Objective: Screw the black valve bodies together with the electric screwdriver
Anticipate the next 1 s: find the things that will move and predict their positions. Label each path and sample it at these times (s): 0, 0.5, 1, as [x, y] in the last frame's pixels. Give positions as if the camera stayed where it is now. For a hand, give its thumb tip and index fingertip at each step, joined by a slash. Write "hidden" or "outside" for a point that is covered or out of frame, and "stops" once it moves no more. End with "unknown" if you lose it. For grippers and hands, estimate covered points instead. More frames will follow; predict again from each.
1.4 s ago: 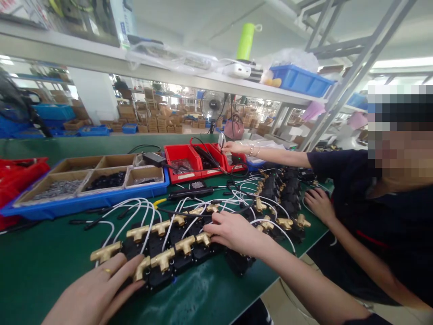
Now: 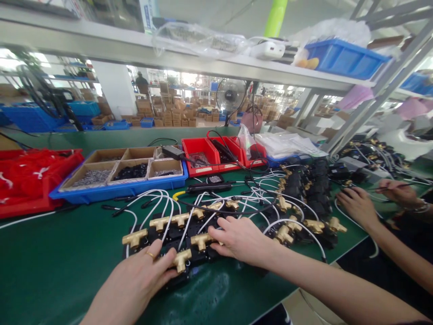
black valve body with brass tee: [181, 265] [176, 270] [143, 283]
black valve body with brass tee: [201, 246] [199, 247] [214, 241]
left hand: [165, 267]/[172, 259] [163, 269]/[166, 268] [198, 248]/[205, 230]
right hand: [212, 246]/[213, 233] [210, 241]/[209, 232] [226, 241]/[221, 233]

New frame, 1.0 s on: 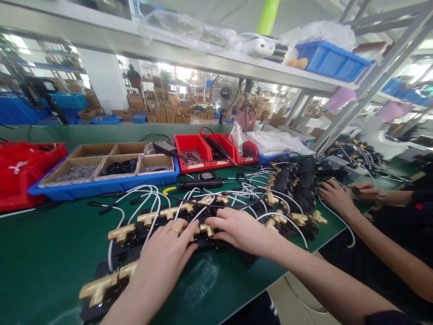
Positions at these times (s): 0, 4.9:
black electric screwdriver: [201, 184] outside
left hand: [186, 242]/[194, 225] [320, 209]/[322, 195]
right hand: [215, 235]/[210, 228] [355, 230]/[349, 211]

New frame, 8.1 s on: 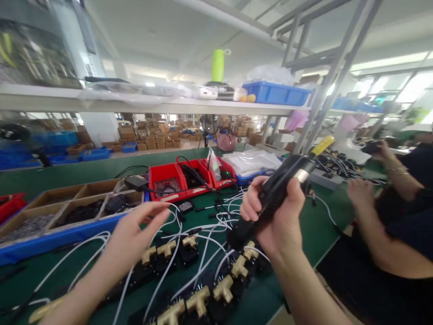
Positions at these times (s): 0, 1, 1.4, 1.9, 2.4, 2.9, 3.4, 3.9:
black electric screwdriver: [272, 196] [334, 263] [335, 247] [326, 262] [291, 277] [269, 295] [363, 303] [382, 316]
left hand: [168, 215]/[168, 211] [231, 290]/[230, 279] [235, 286]/[234, 266] [234, 293]/[226, 278] [214, 302]/[207, 282] [199, 312]/[200, 297] [194, 318]/[199, 298] unknown
right hand: [296, 175]/[258, 187] [385, 258]/[292, 249] [385, 236]/[300, 234] [385, 261]/[288, 250] [330, 275]/[252, 268] [319, 293]/[235, 281] unknown

